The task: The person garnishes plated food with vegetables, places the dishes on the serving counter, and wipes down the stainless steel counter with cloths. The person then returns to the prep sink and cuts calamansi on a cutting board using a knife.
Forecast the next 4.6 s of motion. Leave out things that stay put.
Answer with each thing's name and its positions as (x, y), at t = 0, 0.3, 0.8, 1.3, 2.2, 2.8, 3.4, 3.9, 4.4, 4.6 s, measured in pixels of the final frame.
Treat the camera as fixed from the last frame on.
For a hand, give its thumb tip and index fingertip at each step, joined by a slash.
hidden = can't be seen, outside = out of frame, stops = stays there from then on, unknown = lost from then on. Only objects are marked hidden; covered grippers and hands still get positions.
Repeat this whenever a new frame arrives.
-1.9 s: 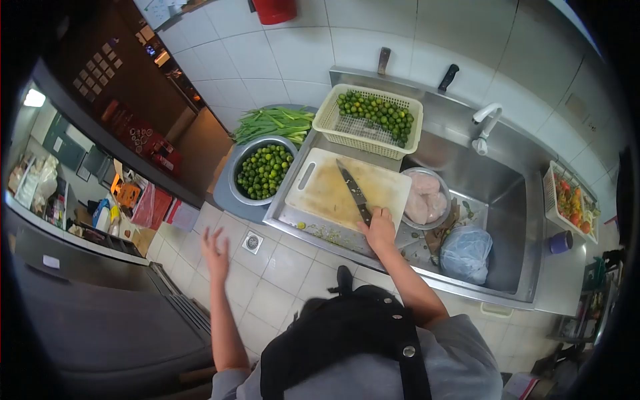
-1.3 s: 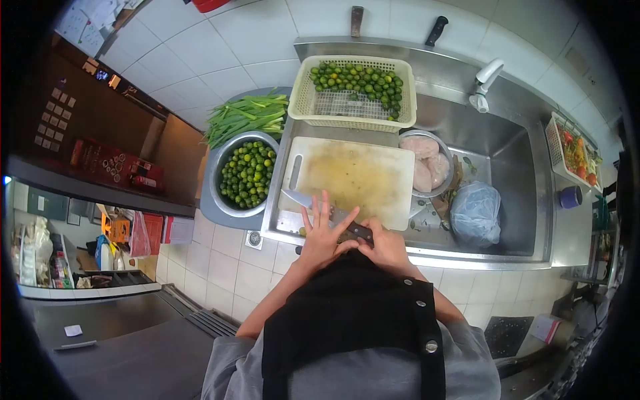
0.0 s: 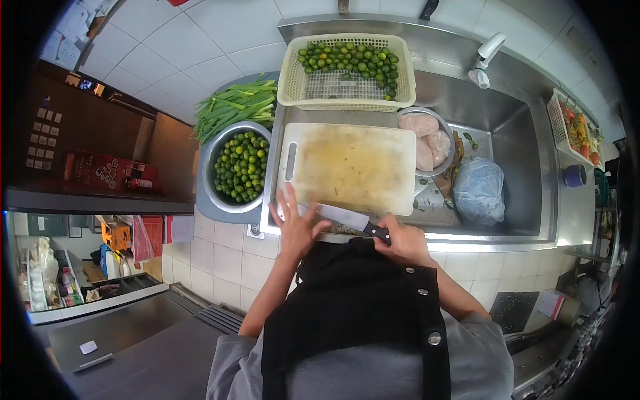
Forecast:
black-handled kitchen knife: (352, 220) (353, 214) (376, 196) (386, 176) (386, 172) (390, 179) (363, 187) (362, 185) (357, 185) (348, 176)
small green calamansi: hidden hidden hidden hidden hidden hidden (329, 191) (341, 177) stops
left hand: (329, 220)/(314, 193) (343, 231)/(330, 196) (313, 211)/(292, 188) (311, 208)/(278, 195) (341, 82)/(348, 74) (330, 185)/(330, 182) (332, 193)/(330, 185) (340, 181)/(339, 171) stops
right hand: (378, 235)/(385, 221) (378, 231)/(385, 216) (399, 209)/(397, 219) (408, 197)/(416, 190) (407, 196)/(416, 186) (407, 203)/(414, 199) (380, 210)/(386, 205) (379, 216)/(377, 188) (375, 215)/(369, 187) (366, 202)/(360, 177)

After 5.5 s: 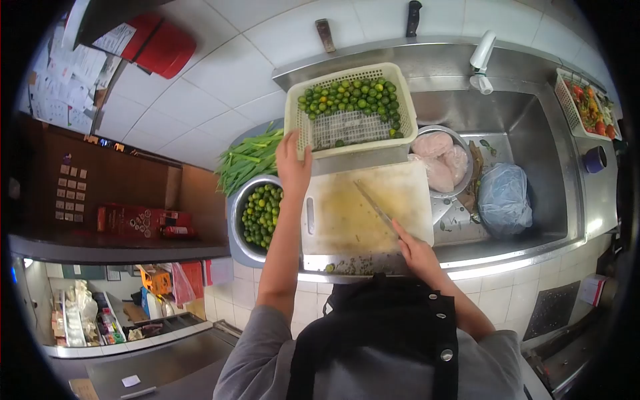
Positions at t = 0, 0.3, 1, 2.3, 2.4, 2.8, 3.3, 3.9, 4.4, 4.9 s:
black-handled kitchen knife: (381, 213) (383, 213) (382, 212) (370, 224) (365, 221) (353, 215) (381, 210) (383, 207) (379, 206) (369, 221)
small green calamansi: hidden hidden (335, 150) (354, 214) (354, 215) (353, 216) hidden hidden hidden hidden
small green calamansi: hidden hidden hidden hidden hidden hidden hidden (320, 105) (340, 164) (356, 216)
left hand: (306, 146)/(298, 129) (324, 113)/(330, 105) (333, 152)/(333, 140) (353, 218)/(348, 209) (353, 219)/(348, 209) (351, 219)/(347, 209) (281, 173)/(276, 160) (325, 106)/(322, 96) (340, 172)/(335, 157) (355, 220)/(352, 210)
right hand: (402, 241)/(397, 218) (401, 239)/(399, 216) (401, 239)/(397, 216) (389, 250)/(382, 225) (384, 244)/(376, 220) (374, 237)/(366, 215) (403, 232)/(397, 210) (402, 231)/(398, 208) (400, 234)/(396, 211) (390, 249)/(384, 225)

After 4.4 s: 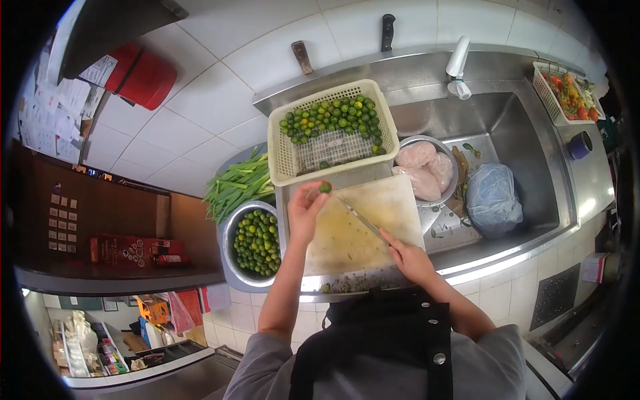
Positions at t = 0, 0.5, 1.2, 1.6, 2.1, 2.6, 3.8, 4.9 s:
black-handled kitchen knife: (367, 223) (359, 239) (346, 232) (342, 230) (372, 224) (375, 223) (360, 240) (361, 226)
small green calamansi: (325, 187) (346, 235) (347, 236) (345, 235) hidden hidden hidden hidden
left hand: (326, 194)/(320, 181) (345, 239)/(341, 229) (345, 238)/(341, 230) (341, 238)/(336, 231) (271, 198)/(266, 187) (288, 130)/(289, 125) (342, 238)/(338, 230) (296, 243)/(288, 237)
right hand: (391, 248)/(385, 226) (382, 264)/(374, 242) (371, 256)/(361, 233) (365, 251)/(356, 229) (396, 245)/(387, 225) (396, 244)/(389, 222) (383, 262)/(375, 240) (384, 249)/(375, 228)

